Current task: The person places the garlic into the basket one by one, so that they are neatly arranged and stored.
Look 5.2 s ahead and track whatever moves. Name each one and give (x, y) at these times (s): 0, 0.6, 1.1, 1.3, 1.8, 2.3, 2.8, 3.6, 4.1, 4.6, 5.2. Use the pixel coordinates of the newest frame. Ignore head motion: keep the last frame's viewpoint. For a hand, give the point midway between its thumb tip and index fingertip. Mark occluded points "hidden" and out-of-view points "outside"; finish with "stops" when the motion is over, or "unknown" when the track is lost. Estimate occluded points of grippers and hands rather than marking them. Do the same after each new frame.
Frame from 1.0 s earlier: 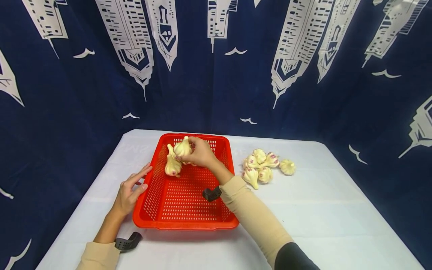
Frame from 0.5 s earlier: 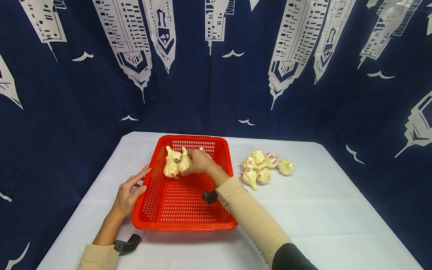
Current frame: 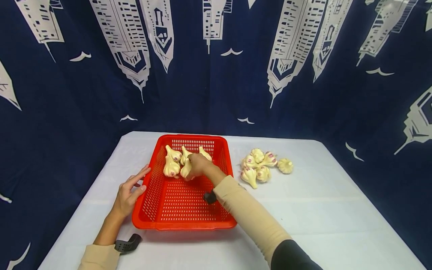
right hand: (191, 172) (191, 173) (194, 173) (194, 170) (192, 165) (194, 159) (198, 154) (214, 143) (233, 142) (252, 141) (268, 141)

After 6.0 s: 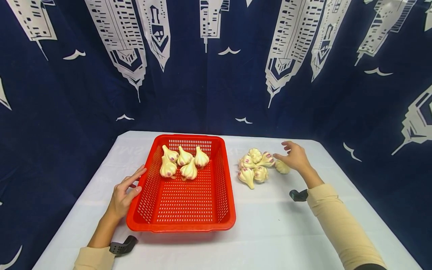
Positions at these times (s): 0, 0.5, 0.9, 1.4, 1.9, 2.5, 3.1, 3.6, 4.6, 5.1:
white garlic bulb: (283, 166) (283, 166) (283, 165) (283, 165) (283, 160) (280, 153) (270, 148) (261, 146) (242, 146) (228, 147)
right hand: (283, 150) (287, 157) (288, 163) (287, 164) (288, 160) (284, 151) (273, 146) (263, 145) (245, 145) (232, 146)

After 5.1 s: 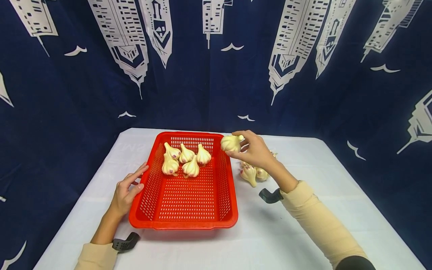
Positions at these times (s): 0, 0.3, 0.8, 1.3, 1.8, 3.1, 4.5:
white garlic bulb: (231, 145) (222, 149) (208, 162) (204, 169) (203, 170) (203, 172) (206, 175)
right hand: (234, 144) (225, 148) (212, 163) (208, 168) (208, 170) (206, 171) (229, 156)

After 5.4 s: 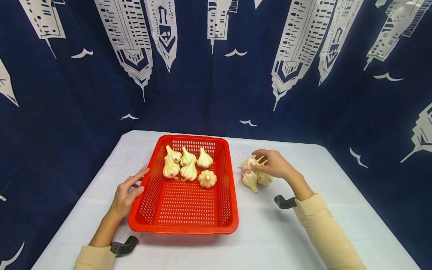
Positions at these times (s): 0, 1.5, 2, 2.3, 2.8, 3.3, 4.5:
white garlic bulb: (265, 178) (265, 178) (264, 179) (268, 177) (272, 172) (269, 163) (254, 156)
right hand: (256, 162) (264, 174) (266, 173) (269, 171) (274, 167) (272, 160) (258, 155)

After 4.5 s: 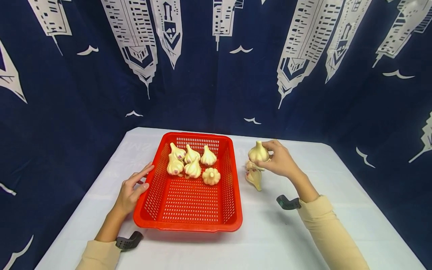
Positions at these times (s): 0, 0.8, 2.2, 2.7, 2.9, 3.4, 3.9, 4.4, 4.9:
white garlic bulb: (259, 154) (235, 148) (180, 150) (172, 166) (172, 171) (172, 181) stops
right hand: (263, 154) (240, 149) (185, 152) (176, 167) (178, 174) (179, 184) (178, 186) (175, 179) (176, 172)

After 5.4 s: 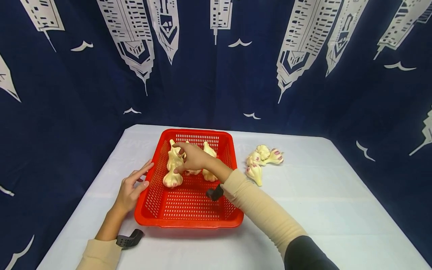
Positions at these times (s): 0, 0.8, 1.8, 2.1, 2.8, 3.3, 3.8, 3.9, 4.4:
right hand: (178, 159) (191, 145) (235, 141) (246, 144) (262, 154) (265, 161) (263, 168) (263, 169) (261, 171)

